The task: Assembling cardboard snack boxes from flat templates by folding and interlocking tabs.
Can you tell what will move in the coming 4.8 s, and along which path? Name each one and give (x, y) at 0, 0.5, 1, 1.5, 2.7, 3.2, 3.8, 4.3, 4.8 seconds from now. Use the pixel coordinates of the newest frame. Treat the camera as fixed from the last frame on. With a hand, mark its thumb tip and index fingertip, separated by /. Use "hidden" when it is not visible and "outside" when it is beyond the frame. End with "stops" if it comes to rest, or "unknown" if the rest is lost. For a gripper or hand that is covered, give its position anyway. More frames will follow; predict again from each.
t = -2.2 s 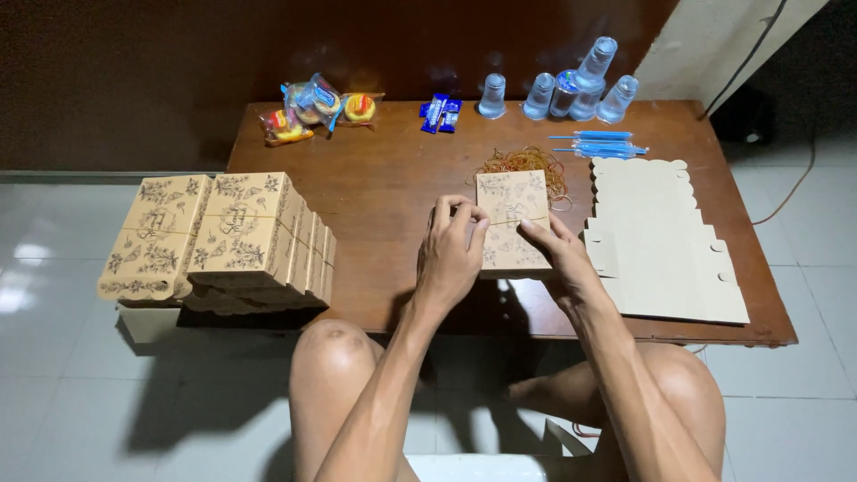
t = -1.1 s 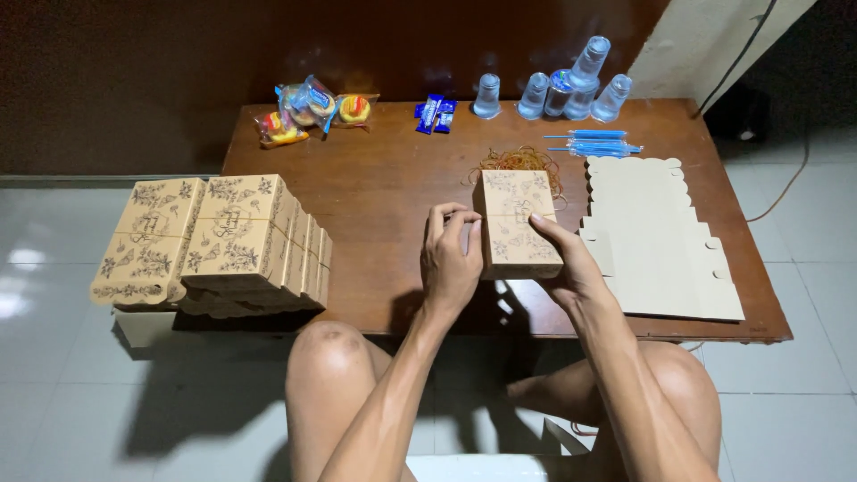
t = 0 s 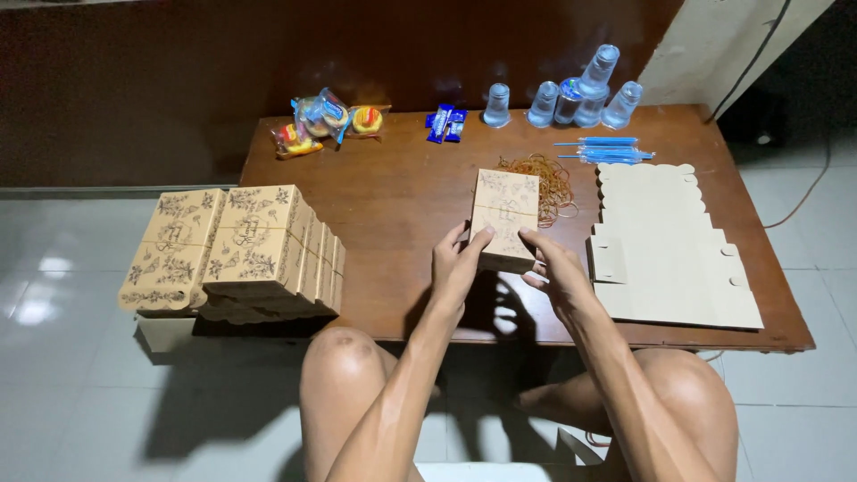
floral printed cardboard snack box with rubber band: (505, 220) (516, 211) (402, 152) (103, 202) (142, 231) (134, 230) stops
left hand: (497, 225)/(473, 219) (505, 227)/(483, 222) (364, 193)/(346, 174) (44, 253)/(72, 262) (79, 272)/(112, 267) outside/(31, 288) (462, 224)/(462, 213) (518, 319)/(509, 296) (512, 322)/(503, 294)
right hand: (520, 229)/(526, 236) (527, 223)/(540, 234) (540, 211)/(531, 214) (523, 224)/(521, 220) (514, 233)/(512, 228) (515, 232)/(511, 226) (507, 270)/(515, 255) (606, 270)/(618, 271) (625, 292)/(618, 292)

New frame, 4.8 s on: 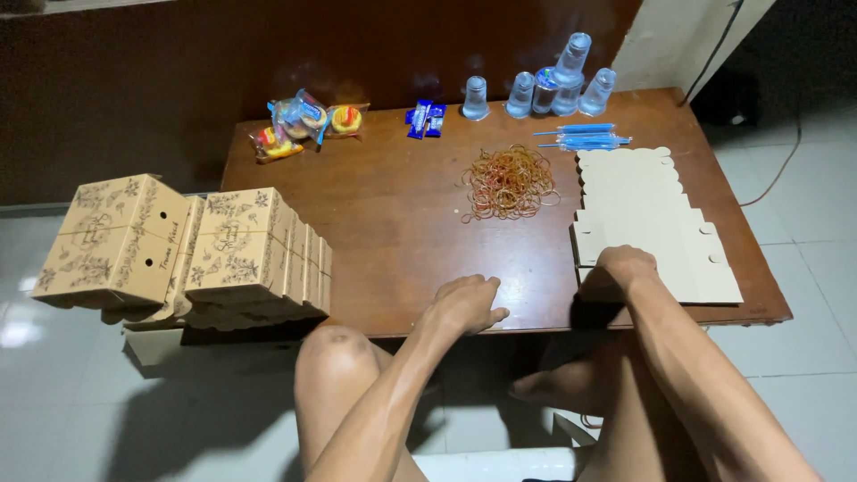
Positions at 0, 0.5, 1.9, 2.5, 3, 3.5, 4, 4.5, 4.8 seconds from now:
left hand: (502, 313)/(491, 285) (501, 311)/(489, 283) (498, 306)/(486, 278) (674, 359)/(713, 321) unknown
right hand: (611, 277)/(604, 277) (605, 279)/(620, 286) (630, 255)/(635, 252) (627, 244)/(620, 233) (628, 246)/(620, 237) (631, 269)/(622, 269) (643, 257)/(642, 259) (637, 247)/(630, 243) (655, 241)/(643, 235)

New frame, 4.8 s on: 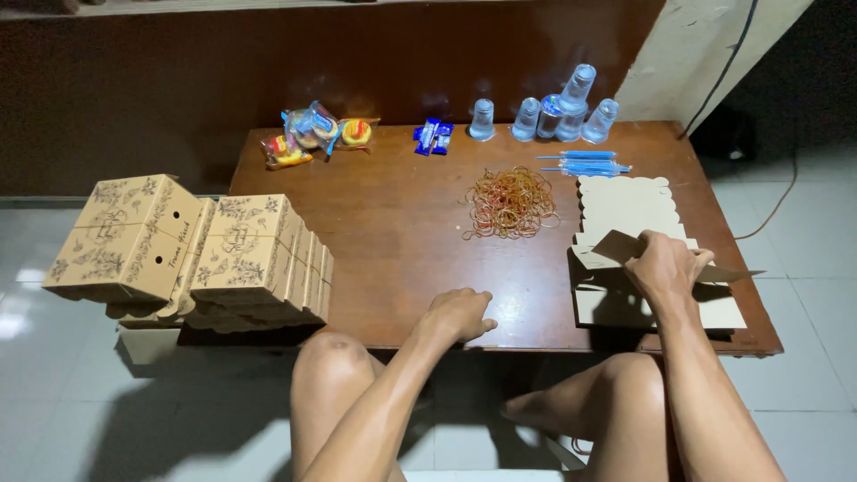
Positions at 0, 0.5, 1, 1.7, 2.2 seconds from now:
right hand: (651, 267)/(640, 260) (680, 292)/(717, 285) (691, 305)/(699, 307) (713, 290)/(710, 288) (705, 285)/(710, 280)

